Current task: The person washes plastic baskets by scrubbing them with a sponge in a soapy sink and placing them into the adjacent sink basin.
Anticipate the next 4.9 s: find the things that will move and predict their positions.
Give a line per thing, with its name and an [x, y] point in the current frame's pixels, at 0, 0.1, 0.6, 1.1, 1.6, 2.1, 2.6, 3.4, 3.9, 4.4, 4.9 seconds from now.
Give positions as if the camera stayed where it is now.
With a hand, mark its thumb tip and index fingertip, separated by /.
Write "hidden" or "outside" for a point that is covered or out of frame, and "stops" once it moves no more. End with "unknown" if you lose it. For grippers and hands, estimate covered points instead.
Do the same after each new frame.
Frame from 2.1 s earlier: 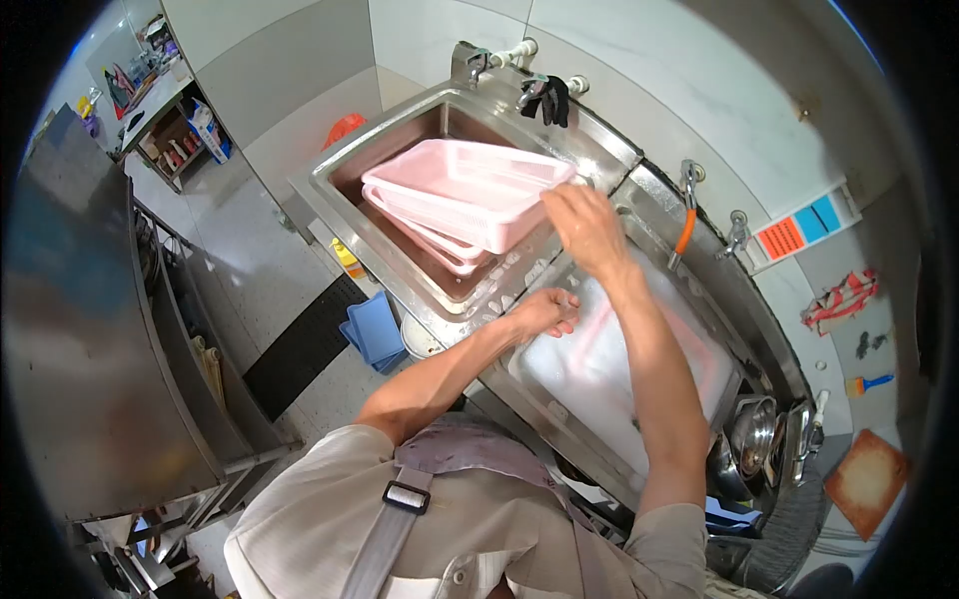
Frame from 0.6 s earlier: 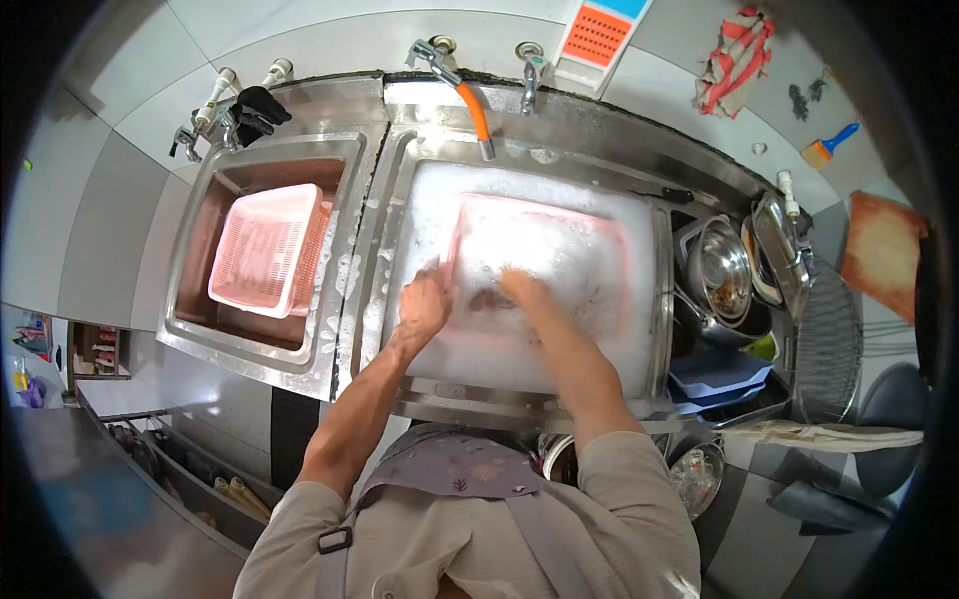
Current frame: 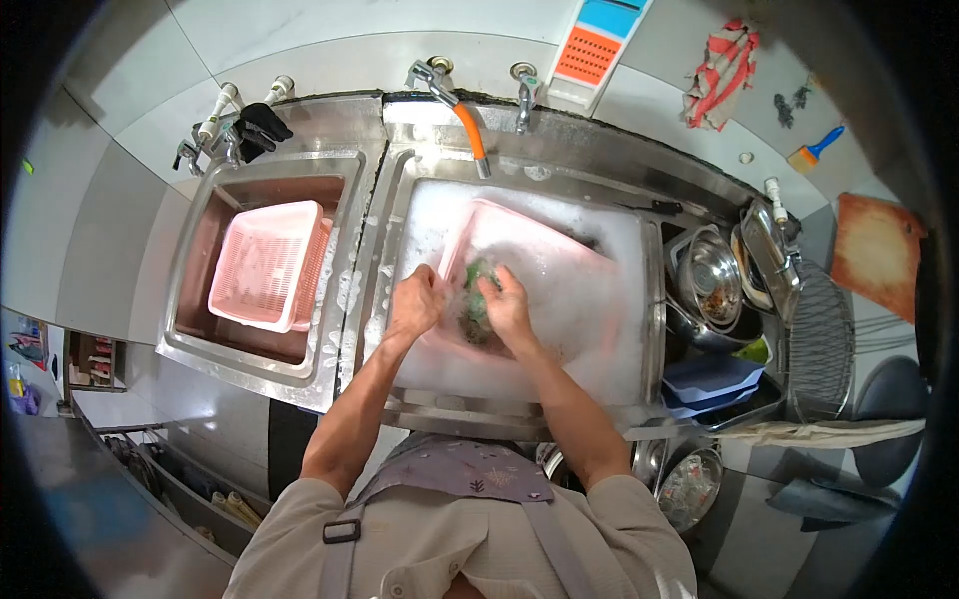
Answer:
pink plastic basket: [523, 285] [524, 288] [520, 300] [526, 305] [531, 302] [523, 294] [502, 277] [502, 276] [496, 266] [502, 266] [493, 264]
green scrubbing cloth: [478, 297] [466, 259] [564, 258] [547, 266] [496, 243] [535, 257] [470, 282] [448, 269] [524, 303] [467, 260] [551, 285]
left hand: [446, 287]/[431, 283] [447, 289]/[435, 286] [453, 302]/[453, 297] [456, 316]/[458, 315] [442, 309]/[449, 300] [430, 305]/[438, 298] [393, 293]/[409, 275] [410, 278]/[415, 277] stops
right hand: [476, 283]/[481, 267] [460, 266]/[463, 252] [564, 252]/[568, 242] [527, 259]/[550, 259] [513, 244]/[509, 235] [497, 263]/[513, 247] [501, 304]/[493, 300] [419, 278]/[419, 277] [535, 289]/[533, 280] [415, 283]/[414, 268] [510, 302]/[505, 295]

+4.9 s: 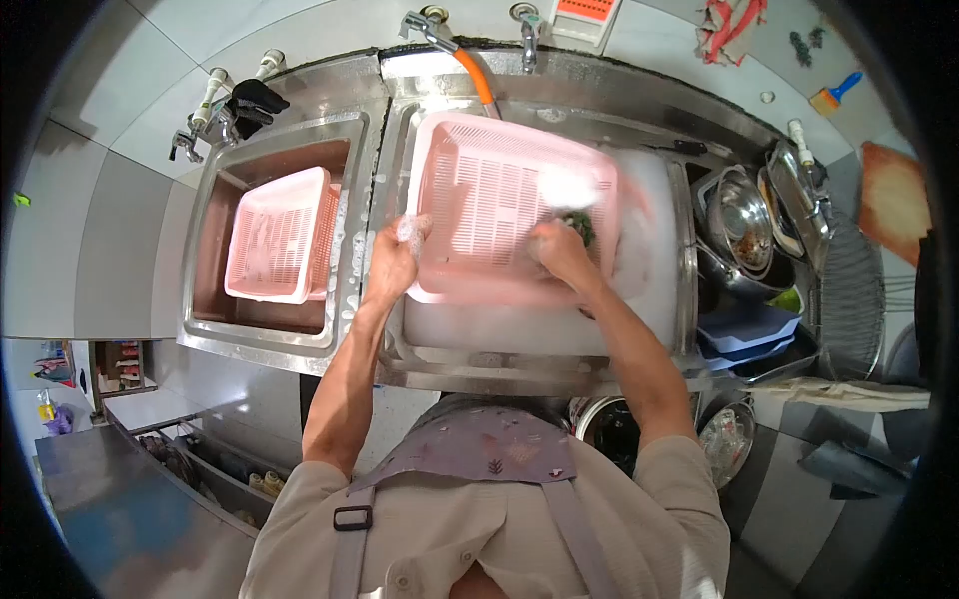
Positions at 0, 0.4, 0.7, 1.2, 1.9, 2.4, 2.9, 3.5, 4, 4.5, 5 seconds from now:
pink plastic basket: [511, 208] [520, 214] [515, 209] [521, 218] [519, 209] [477, 188] [530, 169] [478, 229] [492, 231] [488, 234] [482, 234]
green scrubbing cloth: [575, 229] [479, 248] [557, 254] [503, 233] [433, 250] [594, 276] [607, 275] [587, 270] [548, 245] [587, 216] [571, 264]
left hand: [426, 227]/[430, 228] [431, 232]/[433, 234] [424, 226]/[428, 228] [421, 246]/[433, 234] [419, 240]/[424, 234] [377, 227]/[379, 216] [372, 206]/[357, 198] [368, 210]/[363, 196] [398, 207]/[391, 190] [390, 200]/[385, 184] [383, 203]/[376, 186]
right hand: [534, 250]/[528, 243] [474, 273]/[467, 269] [496, 267]/[493, 262] [511, 208]/[498, 183] [428, 270]/[425, 254] [592, 252]/[613, 233] [629, 215]/[624, 211] [589, 274]/[587, 259] [482, 234]/[488, 214] [596, 230]/[597, 211] [573, 271]/[572, 256]

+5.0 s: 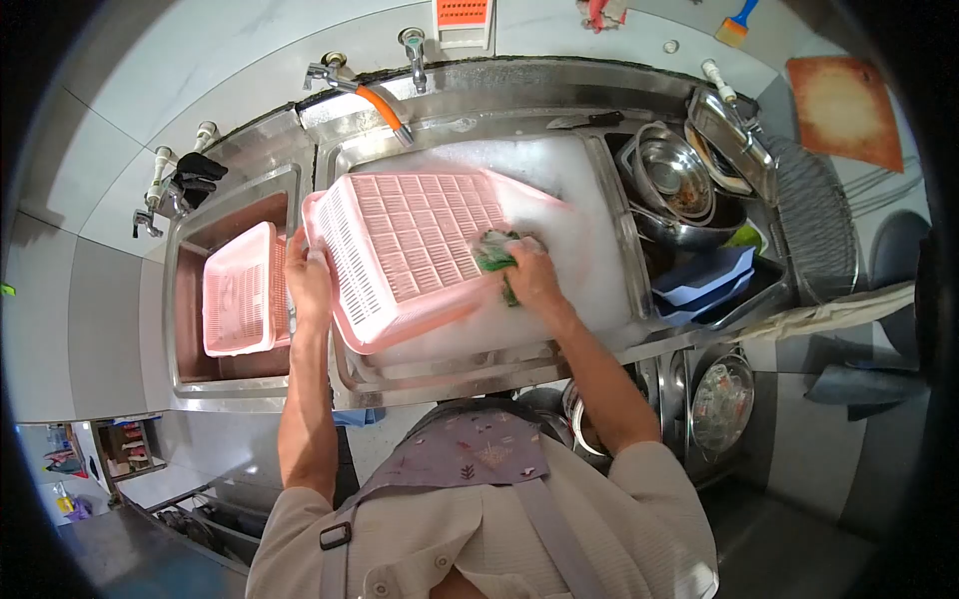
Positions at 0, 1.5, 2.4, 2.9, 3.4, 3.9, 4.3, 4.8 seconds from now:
pink plastic basket: [412, 250] [430, 255] [384, 243] [416, 204] [431, 211] [407, 228] [319, 242] [233, 278]
green scrubbing cloth: [499, 258] [415, 199] [512, 269] stops
left hand: [317, 241]/[310, 228] [319, 254]/[303, 231] [256, 263]/[262, 249] [259, 248]/[270, 235] [303, 288]/[294, 262] [279, 311]/[283, 295] [228, 367]/[222, 360] [242, 337]/[226, 327]
right hand: [506, 264]/[502, 250] [389, 146]/[390, 146] [517, 169]/[488, 177] [565, 171]/[529, 157] [570, 237]/[566, 215] [517, 277]/[508, 241] [363, 294]/[360, 283] [308, 281]/[312, 274]

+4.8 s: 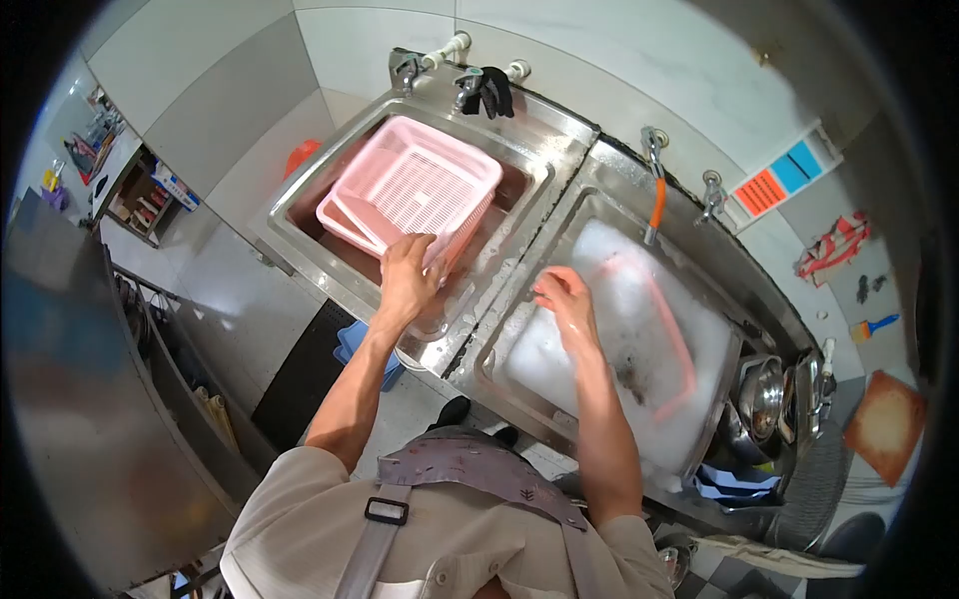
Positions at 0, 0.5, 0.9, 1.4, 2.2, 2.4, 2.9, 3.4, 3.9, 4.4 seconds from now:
pink plastic basket: [415, 189] [405, 206] stops
pink plastic basket: [626, 337] [626, 337] [615, 340] [613, 346] [612, 351] [609, 348] [614, 350] [609, 335] [608, 330] [611, 322]
green scrubbing cloth: [629, 379] [633, 372] [609, 378] [622, 329] [611, 323] [628, 360] [609, 310] [625, 367] [589, 327] [614, 380]
left hand: [437, 255]/[428, 233] [584, 317]/[586, 285] [571, 289]/[570, 281] [575, 313]/[571, 293] [588, 335]/[591, 325] [589, 339]/[592, 328] [598, 324]/[599, 325] [589, 309]/[586, 308] [590, 302]/[586, 302] [596, 282]/[585, 284]
right hand: [545, 277]/[543, 271] [612, 369]/[630, 360] [632, 383]/[634, 383] [637, 317]/[633, 308] [622, 337]/[626, 322] [641, 362]/[643, 358] [591, 320]/[600, 315] [642, 373]/[642, 363] [594, 311]/[590, 305] [621, 395]/[619, 382]

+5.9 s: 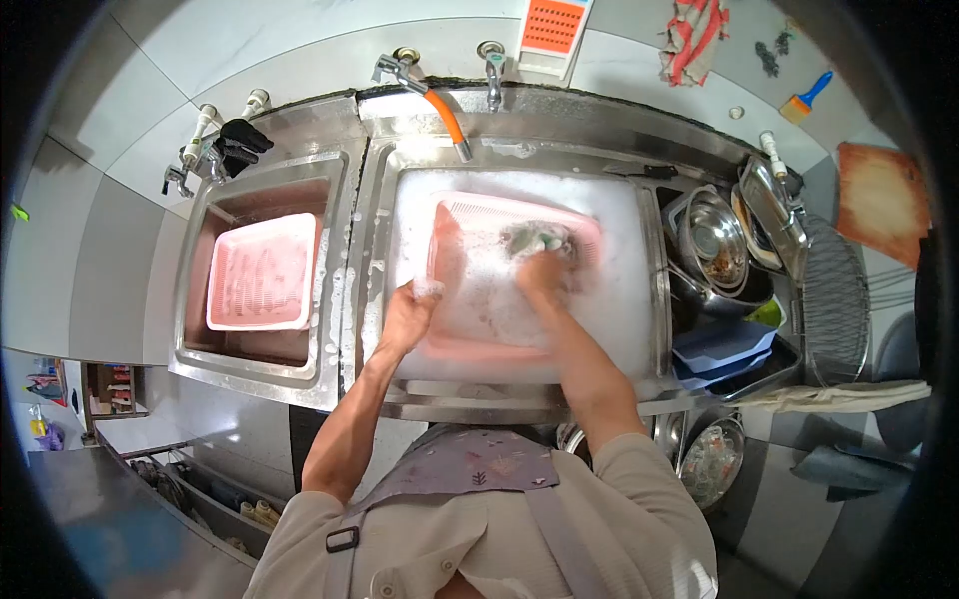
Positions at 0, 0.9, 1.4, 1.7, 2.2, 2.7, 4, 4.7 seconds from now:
pink plastic basket: [506, 277] [514, 272] [517, 276] [517, 262] [519, 266] [521, 258] [494, 228] [486, 194]
green scrubbing cloth: [535, 241] [559, 328] [551, 317] [545, 310] [587, 296] [599, 295] [586, 306] [586, 306]
left hand: [437, 292]/[436, 290] [430, 281]/[427, 281] [434, 281]/[424, 277] [445, 254]/[435, 246] [445, 264]/[429, 254] [441, 241]/[430, 236] [422, 276]/[407, 282] [374, 268]/[350, 282]
right hand: [521, 262]/[533, 257] [579, 321]/[582, 314] [486, 282]/[487, 275] [560, 301]/[562, 295] [592, 295]/[598, 292] [613, 290]/[618, 286] [605, 269]/[617, 256] [626, 247]/[632, 228]

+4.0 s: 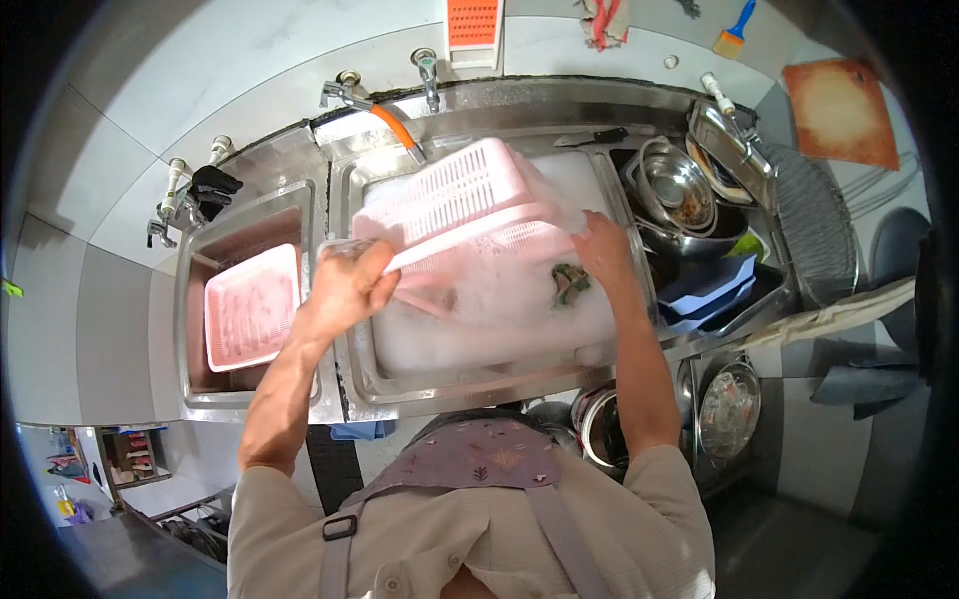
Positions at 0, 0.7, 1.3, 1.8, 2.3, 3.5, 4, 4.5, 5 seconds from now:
pink plastic basket: [462, 222] [446, 190] [382, 224] [256, 293] [252, 309] stops
pink plastic basket: hidden [457, 278] [457, 278] [457, 278] [457, 278] [485, 260] [483, 262] [490, 259] [471, 251]
green scrubbing cloth: [569, 282] [569, 282] [569, 282] [569, 282] [539, 265] [450, 221] [532, 253] [442, 272] [546, 303]
left hand: [389, 265]/[375, 272] [344, 265]/[324, 279] [259, 309]/[259, 304] [201, 362]/[188, 362] [372, 289]/[364, 270] [417, 285]/[406, 281] [443, 285]/[424, 285] [425, 255]/[436, 261] [422, 267]/[422, 260]
right hand: [569, 233]/[579, 220] [582, 206]/[583, 186] [448, 278]/[447, 267] [327, 358]/[332, 347] [505, 286]/[513, 261] [466, 205]/[456, 194] [497, 244]/[506, 244] [436, 289]/[440, 286] [552, 289]/[550, 280]

